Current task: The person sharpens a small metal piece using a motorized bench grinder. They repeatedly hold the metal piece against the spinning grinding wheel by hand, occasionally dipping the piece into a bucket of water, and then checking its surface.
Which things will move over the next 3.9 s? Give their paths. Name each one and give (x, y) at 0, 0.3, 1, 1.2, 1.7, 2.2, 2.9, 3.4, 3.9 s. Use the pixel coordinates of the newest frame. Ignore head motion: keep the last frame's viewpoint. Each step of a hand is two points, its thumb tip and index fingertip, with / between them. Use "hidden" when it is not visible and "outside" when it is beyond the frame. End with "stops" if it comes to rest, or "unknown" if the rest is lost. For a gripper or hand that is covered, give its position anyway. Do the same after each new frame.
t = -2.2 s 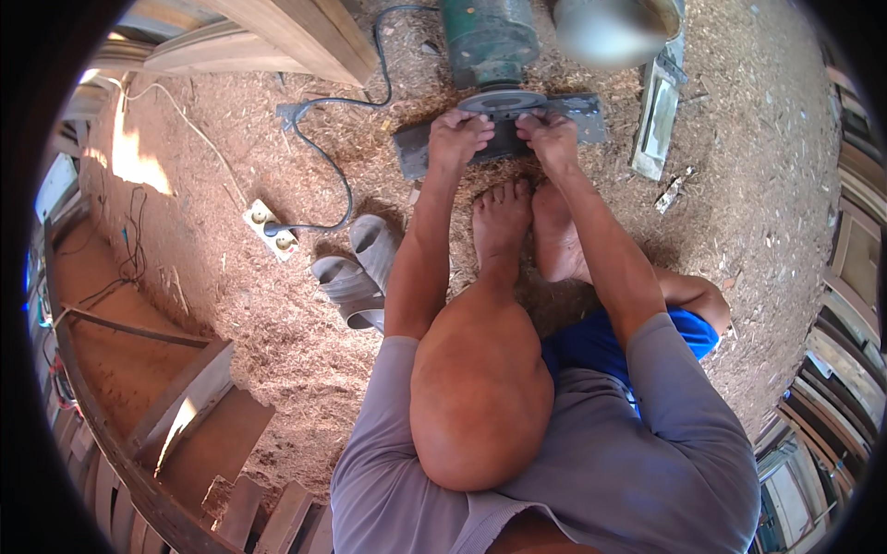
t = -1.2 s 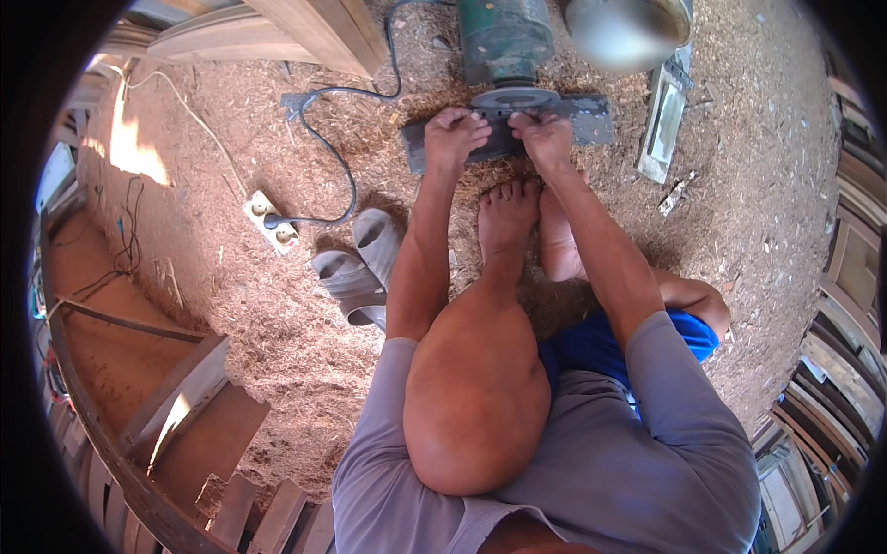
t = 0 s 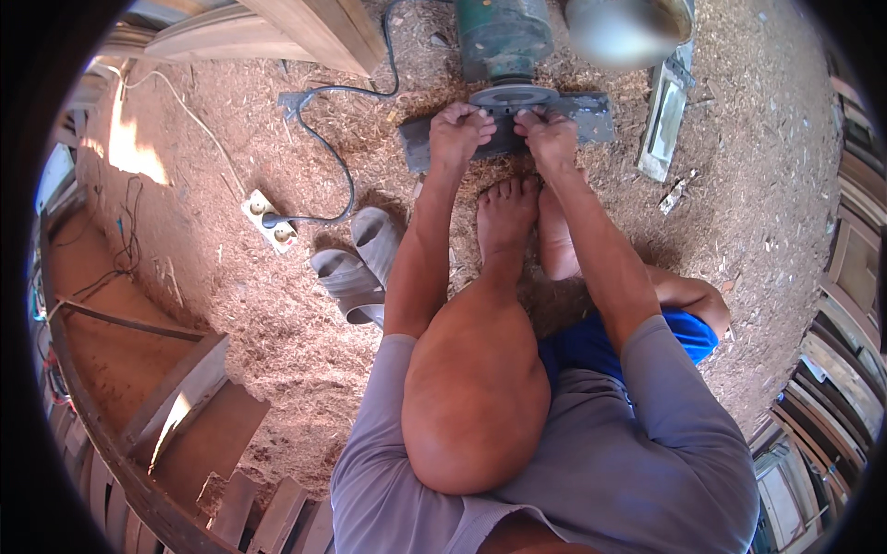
small slotted metal blade: (504, 112) (501, 111) (497, 109) (492, 111) (488, 113) (483, 114) (479, 145) (541, 171) (587, 162)
left hand: (483, 112)/(484, 114) (478, 111)/(479, 113) (474, 110)/(474, 112) (469, 113)/(469, 114) (465, 112)/(465, 114) (460, 112)/(460, 115) (448, 137)/(451, 133) (537, 151)/(540, 137) (573, 191)/(577, 152)
right hand: (521, 109)/(523, 109) (516, 112)/(522, 111) (515, 114)/(519, 113) (506, 115)/(513, 115) (501, 115)/(511, 117) (496, 116)/(509, 116) (502, 148)/(495, 138) (548, 186)/(547, 181) (593, 190)/(595, 185)

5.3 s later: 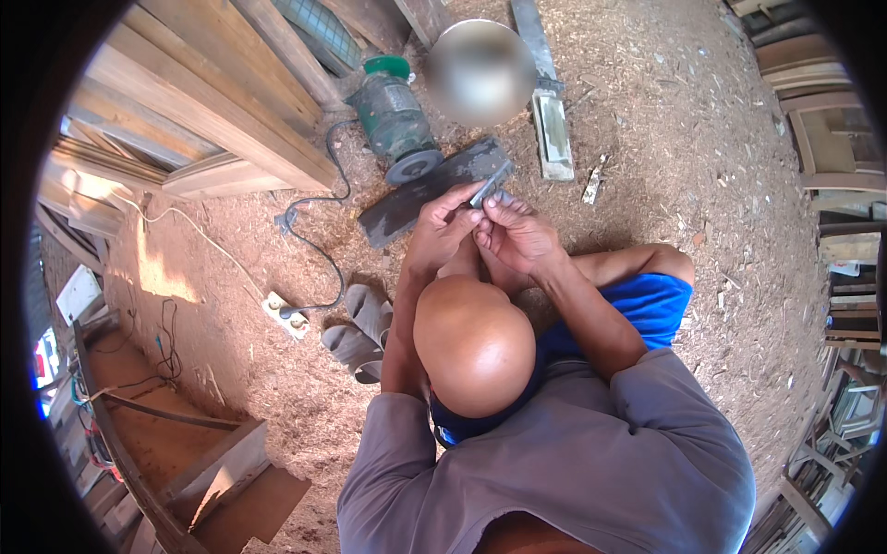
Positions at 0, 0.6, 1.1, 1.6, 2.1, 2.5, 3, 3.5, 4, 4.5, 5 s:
small slotted metal blade: (491, 186) (475, 203) (460, 218) (460, 222) (460, 228) (465, 225) (469, 223) (497, 174) (546, 158) (536, 162) (532, 162)
left hand: (478, 213)/(484, 183) (450, 217)/(486, 195) (451, 223)/(472, 214) (440, 217)/(471, 213) (434, 216)/(466, 212) (449, 208)/(467, 189) (442, 194)/(457, 184) (477, 157)/(485, 148) (532, 148)/(537, 149) (524, 151)/(527, 151) (520, 154)/(524, 154)
right hand: (490, 202)/(489, 199) (488, 216)/(477, 215) (474, 226)/(469, 232) (475, 235)/(468, 239) (478, 241)/(470, 246) (477, 238)/(472, 242) (486, 236)/(479, 242) (519, 206)/(514, 183) (560, 183)/(561, 171) (551, 187)/(552, 174) (548, 186)/(547, 174)

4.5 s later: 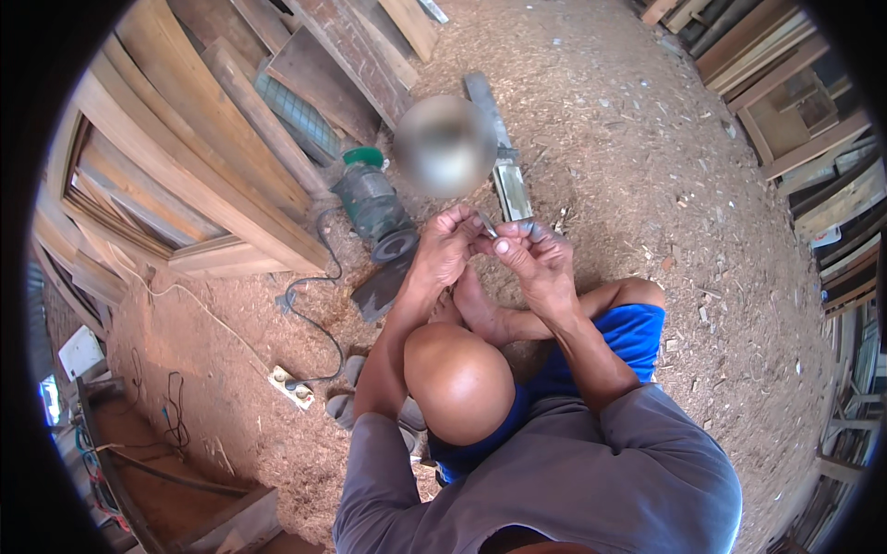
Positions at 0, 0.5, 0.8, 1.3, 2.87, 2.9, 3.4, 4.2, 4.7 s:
small slotted metal blade: (486, 226) (484, 227) (487, 218) (469, 220) (380, 220) (379, 220) (424, 269) (422, 263) (418, 261)
left hand: (478, 219)/(481, 219) (475, 222)/(478, 221) (463, 227)/(464, 228) (447, 239)/(451, 240) (446, 311)/(452, 302) (446, 310)/(452, 301) (412, 289)/(411, 287) (409, 274)/(408, 275) (404, 270)/(405, 269)
right hand: (498, 244)/(499, 234) (495, 244)/(495, 234) (515, 213)/(507, 216) (483, 209)/(483, 209) (386, 211)/(386, 209) (385, 212)/(385, 209) (428, 263)/(428, 260) (430, 261)/(432, 260) (426, 255)/(430, 253)

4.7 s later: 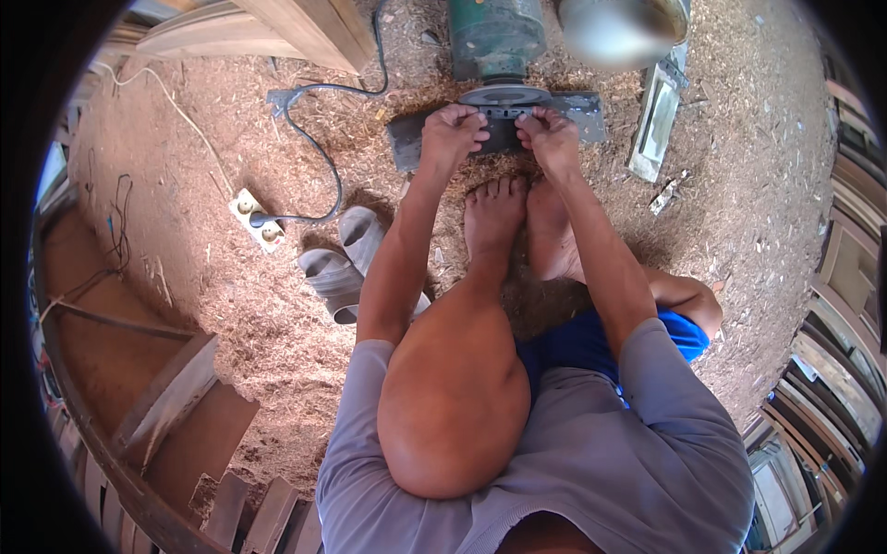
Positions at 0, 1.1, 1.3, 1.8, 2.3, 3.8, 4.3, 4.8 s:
small slotted metal blade: (503, 115) (501, 111) (503, 111) (501, 111) (502, 112) (494, 111) (489, 111) (483, 111)
left hand: (478, 118)/(478, 114) (479, 110)/(478, 110) (482, 110)/(480, 110) (480, 110)/(479, 110) (480, 111)/(480, 111) (473, 109)/(473, 109) (468, 114)/(465, 113) (461, 112)/(460, 113)
right hand: (521, 116)/(525, 115) (517, 114)/(523, 113) (520, 113)/(525, 111) (516, 112)/(522, 110) (520, 113)/(523, 111) (512, 112)/(518, 110) (514, 114)/(512, 111) (506, 110)/(506, 110)

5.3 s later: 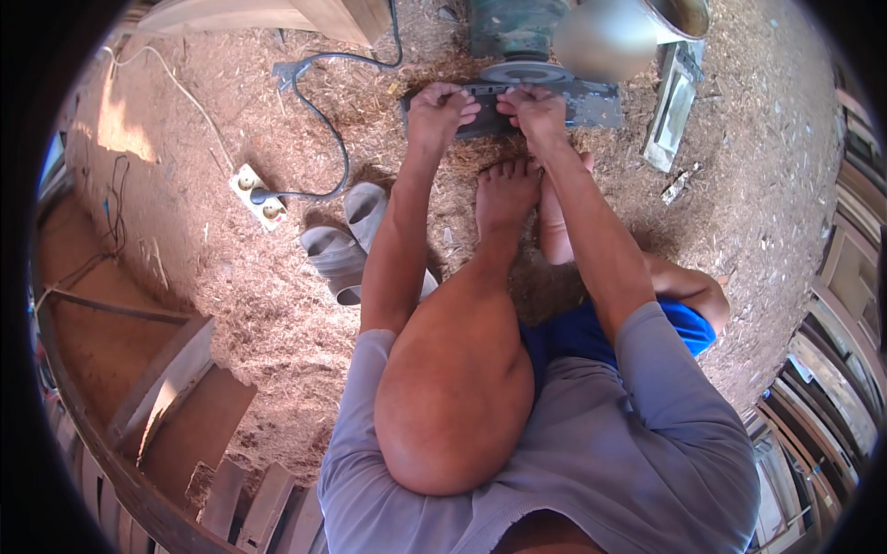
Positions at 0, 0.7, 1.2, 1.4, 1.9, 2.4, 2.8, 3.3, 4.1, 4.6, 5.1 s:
small slotted metal blade: (486, 90) (510, 90) (496, 91) (492, 91) (481, 95) (526, 120) (574, 144) (621, 146) (559, 157) (551, 156) (545, 155)
right hand: (509, 90)/(508, 90) (533, 90)/(532, 89) (520, 89)/(522, 88) (516, 89)/(513, 90) (502, 95)/(500, 94) (558, 143)/(550, 132) (567, 168)/(572, 166) (616, 167)/(623, 168) (575, 178)/(569, 176) (581, 173)/(569, 175) (576, 168)/(561, 174)

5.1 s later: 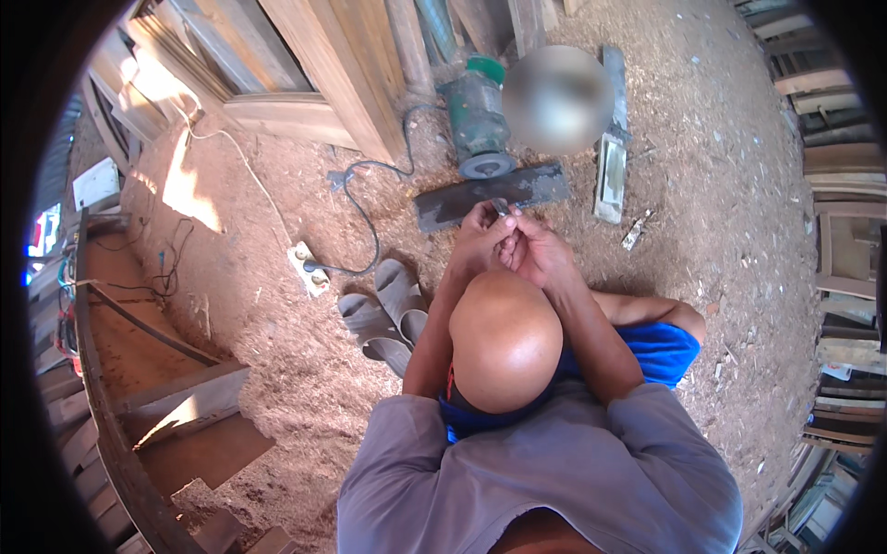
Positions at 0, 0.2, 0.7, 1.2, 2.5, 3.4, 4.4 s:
small slotted metal blade: (500, 208) (502, 204) (495, 212) (491, 214) (494, 219) (500, 237) (498, 223)
left hand: (512, 219)/(507, 205) (513, 219)/(507, 192) (489, 212)/(518, 206) (485, 215)/(517, 215) (480, 212)/(512, 216) (476, 216)/(506, 219) (479, 204)/(488, 202)
right hand: (520, 210)/(512, 216) (522, 208)/(514, 203) (509, 222)/(508, 223) (503, 224)/(504, 222) (508, 228)/(505, 229) stops

